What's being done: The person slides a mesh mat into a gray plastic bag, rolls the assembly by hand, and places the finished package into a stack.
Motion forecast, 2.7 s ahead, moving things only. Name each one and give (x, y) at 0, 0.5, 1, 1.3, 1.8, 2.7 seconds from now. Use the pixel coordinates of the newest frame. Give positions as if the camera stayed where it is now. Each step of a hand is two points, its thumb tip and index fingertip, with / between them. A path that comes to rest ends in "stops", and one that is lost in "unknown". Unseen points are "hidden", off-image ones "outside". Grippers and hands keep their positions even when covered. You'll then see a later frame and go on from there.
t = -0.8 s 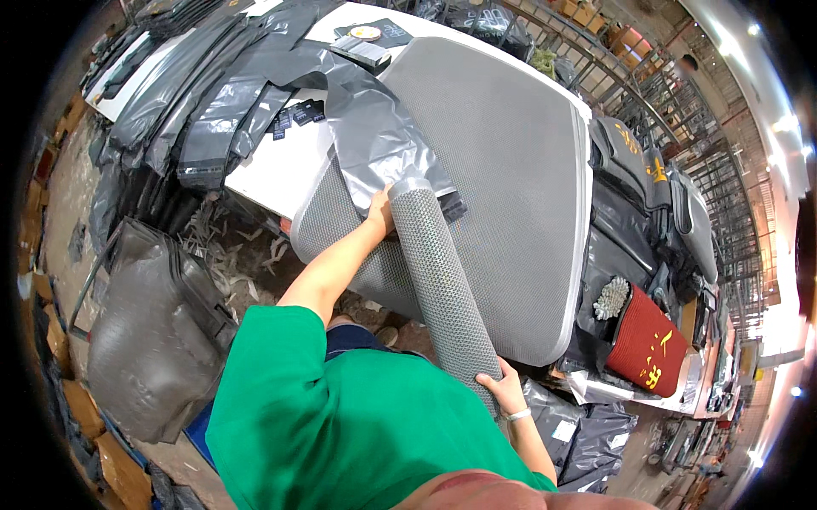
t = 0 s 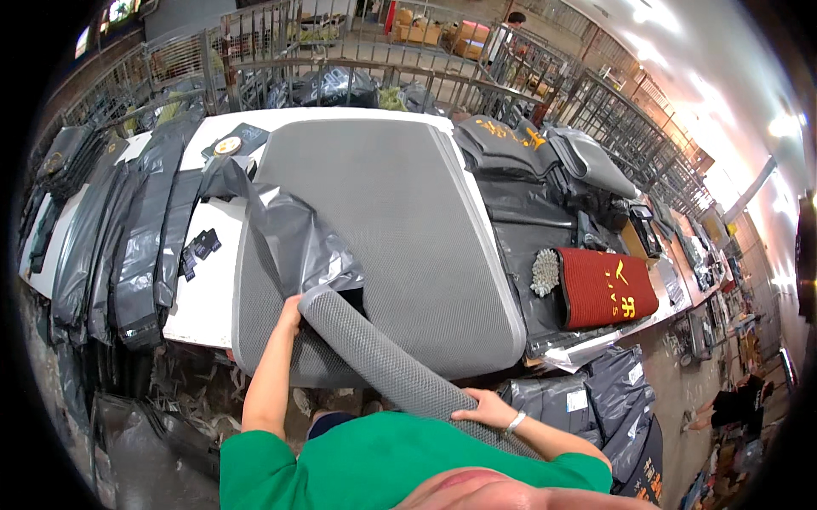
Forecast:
rolled gray mesh mat: (398, 372) (401, 362) (389, 368) (389, 344) (424, 351) (366, 282)
long gray plastic bag: (291, 232) (322, 230) (298, 239) (277, 242) (387, 230) (371, 182)
left hand: (308, 293)/(315, 299) (318, 323)/(290, 297) (325, 358)/(321, 354) (340, 333)/(344, 337) (395, 355)/(392, 363) (336, 280)/(336, 288)
right hand: (453, 418)/(455, 397) (456, 397)/(447, 396) (434, 381)/(423, 386) (393, 321)/(392, 324) (444, 359)/(438, 364) (387, 266)/(383, 271)

